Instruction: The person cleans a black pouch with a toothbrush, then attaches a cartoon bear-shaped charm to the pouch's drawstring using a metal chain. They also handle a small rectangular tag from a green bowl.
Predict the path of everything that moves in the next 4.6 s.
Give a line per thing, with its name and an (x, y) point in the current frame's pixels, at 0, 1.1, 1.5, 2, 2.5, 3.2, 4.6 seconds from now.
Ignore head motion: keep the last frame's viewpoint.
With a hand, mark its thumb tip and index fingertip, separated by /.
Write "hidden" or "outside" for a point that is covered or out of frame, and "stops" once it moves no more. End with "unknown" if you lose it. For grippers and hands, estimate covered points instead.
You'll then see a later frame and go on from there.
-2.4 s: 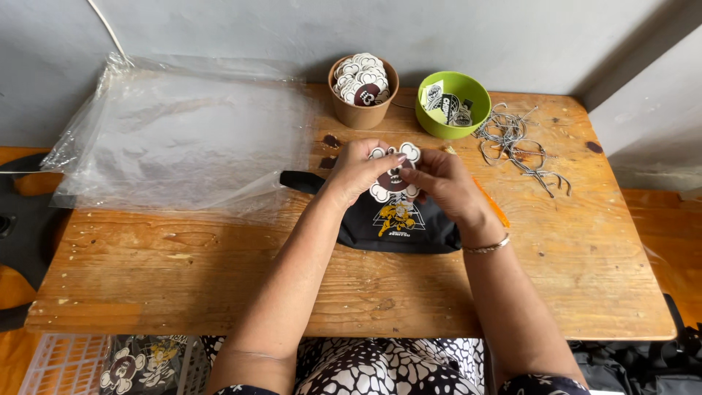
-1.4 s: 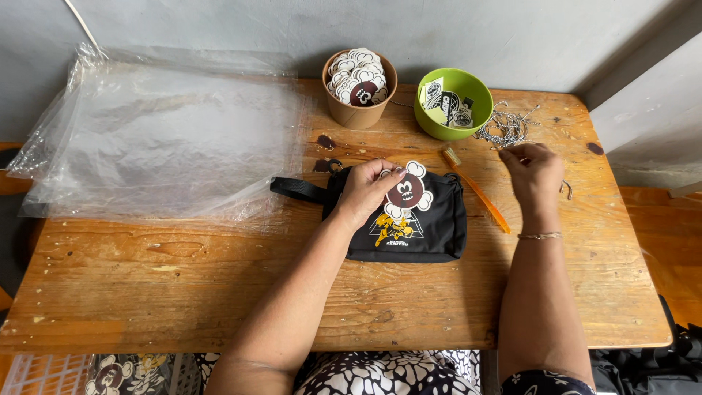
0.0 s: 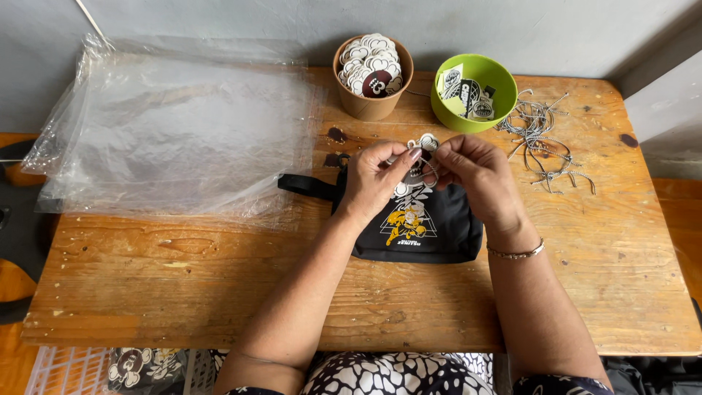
brown and white cartoon charm: (416, 168) (420, 174) (420, 183) (420, 182) (424, 191) (417, 179) (425, 178)
left hand: (417, 154)/(415, 162) (420, 154)/(423, 159) (422, 160)/(426, 166) (418, 160)/(423, 166) (424, 163)/(429, 170) (415, 166)/(411, 149) (432, 170)/(441, 163)
right hand: (438, 151)/(436, 157) (494, 149)/(491, 137) (432, 174)/(431, 167) (436, 186)/(438, 183) (420, 188)/(424, 166) (442, 173)/(442, 171) (438, 173)/(444, 177)

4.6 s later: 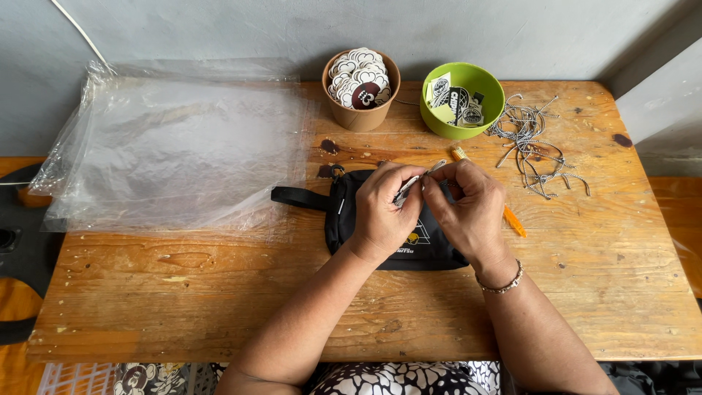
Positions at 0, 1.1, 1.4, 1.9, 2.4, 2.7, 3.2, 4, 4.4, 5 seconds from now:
brown and white cartoon charm: (412, 185) (417, 190) (421, 204) (423, 206) (410, 198) (411, 204) (417, 223) (420, 217) (420, 222) (422, 232)
short metal ball chain: (423, 177) (429, 174) (423, 177) (423, 179) (406, 205) (406, 210) (461, 188) (437, 176) (433, 171) (415, 183)
left hand: (418, 178)/(425, 170) (422, 186)/(427, 173) (410, 173)/(418, 177) (421, 180)/(424, 179) (393, 173)/(396, 179) (401, 174)/(401, 179) (415, 187)/(407, 191) (405, 168)/(403, 175) (395, 167)/(396, 171) (397, 167)/(399, 173)
right hand: (425, 180)/(432, 184) (430, 176)/(439, 163) (419, 181)/(421, 174) (423, 183)/(428, 176) (412, 204)/(413, 198) (416, 225)/(410, 225) (447, 186)/(442, 174) (436, 174)/(424, 174) (439, 175)/(428, 181) (404, 191)/(408, 182)

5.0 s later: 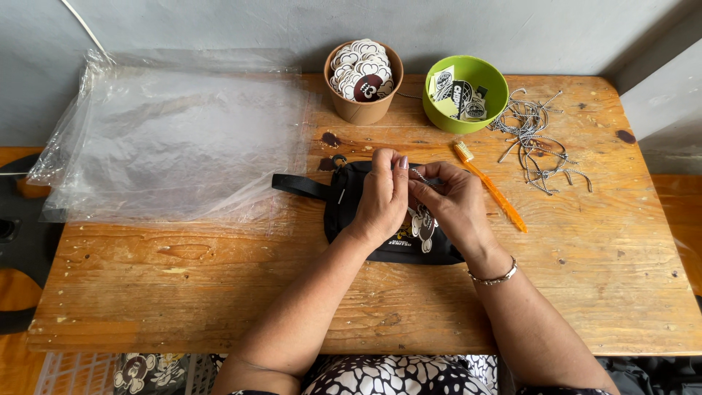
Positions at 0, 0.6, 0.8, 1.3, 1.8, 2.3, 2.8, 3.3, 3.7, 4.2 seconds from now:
black printed pouch: (401, 218) (401, 218) (403, 219) (410, 232) (412, 230) (400, 236) (399, 234) stops
brown and white cartoon charm: (423, 225) (428, 219) (442, 223) (481, 222) (467, 223) (454, 225) (451, 225) stops
short metal ball chain: (417, 176) (431, 177) (446, 175) (462, 181) (444, 176) (430, 171) (429, 172) (439, 165) (434, 162) (429, 168)
left hand: (399, 159)/(400, 165) (419, 168)/(409, 170) (413, 198)/(397, 181) (409, 181)/(403, 177) (435, 174)/(434, 166) (428, 171)/(423, 167) (417, 165)/(424, 167) (417, 161)/(419, 150) (417, 159)/(411, 141) (410, 165)/(416, 163)
right hand: (406, 184)/(410, 175) (425, 185)/(428, 182) (441, 187)/(441, 185) (456, 189)/(459, 192) (514, 168)/(519, 166) (431, 180)/(430, 183) (428, 180)/(427, 183) (437, 173)/(437, 174) (432, 170)/(434, 171) (426, 174)/(432, 176)

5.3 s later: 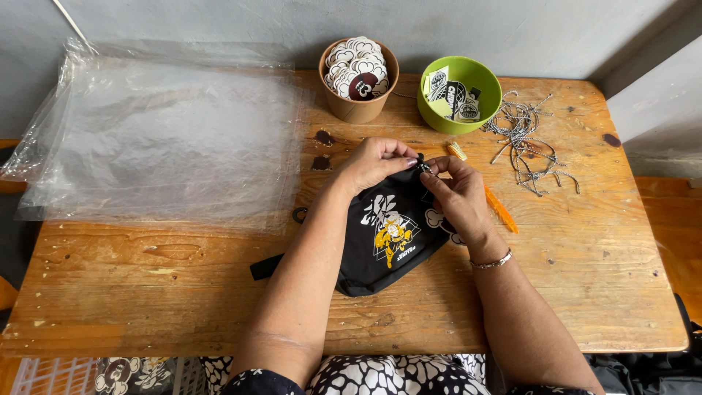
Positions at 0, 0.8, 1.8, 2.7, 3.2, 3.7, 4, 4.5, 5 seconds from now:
black printed pouch: (391, 230) (389, 232) (389, 231) (391, 231) (396, 235) (397, 244) (393, 247) (392, 240) (388, 237)
brown and white cartoon charm: (442, 221) (440, 221) (443, 220) (447, 220) (465, 230) (458, 228) (453, 230) (468, 226) (452, 215)
short metal ball chain: (424, 168) (422, 170) (429, 168) (437, 163) (443, 164) (437, 168) (431, 174) (431, 177) (424, 176)
left hand: (416, 163)/(420, 155) (404, 173)/(406, 172) (406, 171)/(405, 172) (421, 167)/(428, 153) (427, 173)/(424, 164) (431, 189)/(435, 173) (421, 194)/(424, 186) (423, 180)/(421, 177) (408, 170)/(410, 145)
right hand: (423, 175)/(428, 179) (422, 179)/(427, 182) (426, 174)/(430, 178) (436, 171)/(440, 173) (440, 166)/(445, 168) (439, 168)/(443, 167) (438, 168)/(441, 167) (432, 184)/(433, 180) (426, 187)/(429, 181)

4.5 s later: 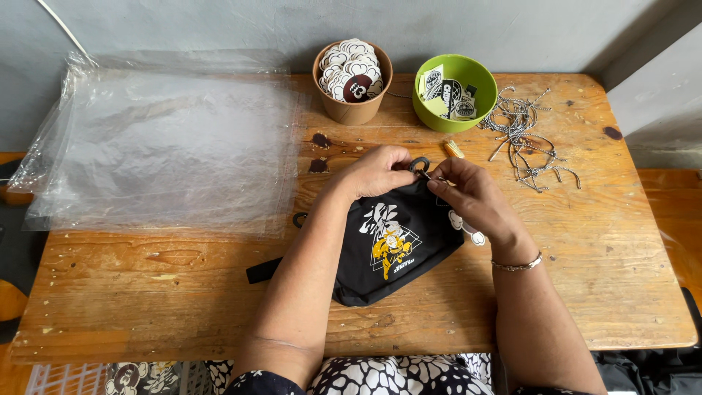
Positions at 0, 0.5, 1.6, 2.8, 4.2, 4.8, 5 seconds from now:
brown and white cartoon charm: (467, 225) (450, 215) (454, 219) (446, 216) stops
left hand: (421, 180)/(419, 177) (405, 171)/(406, 146) (403, 176)/(401, 165) (402, 182)/(412, 176) (401, 174)/(397, 183) (392, 174)/(402, 183) (391, 179)/(400, 185)
right hand: (429, 184)/(431, 180) (423, 187)/(427, 181) (421, 193)/(424, 188) (415, 196)/(416, 190) (414, 193)/(415, 190) stops

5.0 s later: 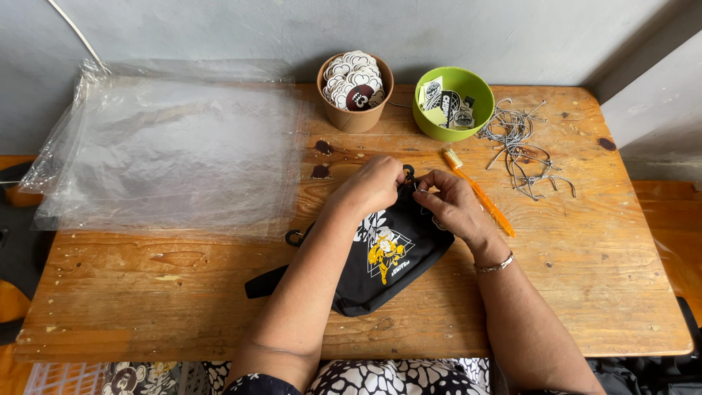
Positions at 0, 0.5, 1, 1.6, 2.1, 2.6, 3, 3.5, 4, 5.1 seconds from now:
brown and white cartoon charm: (441, 222) (488, 214) (486, 217) (487, 215) (485, 216) (481, 220) stops
left hand: (390, 186)/(399, 193) (406, 185)/(405, 185) (411, 182)/(406, 187) (415, 179)/(414, 178) (414, 178)/(415, 179) (413, 182)/(416, 180) (412, 184)/(417, 180) (411, 182)/(416, 182) (410, 184)/(418, 182) (407, 187)/(414, 184)
right hand: (415, 196)/(417, 193) (424, 186)/(425, 181) (420, 186)/(421, 183) (421, 182)/(424, 186) (416, 185)/(422, 185) (417, 182)/(423, 183) stops

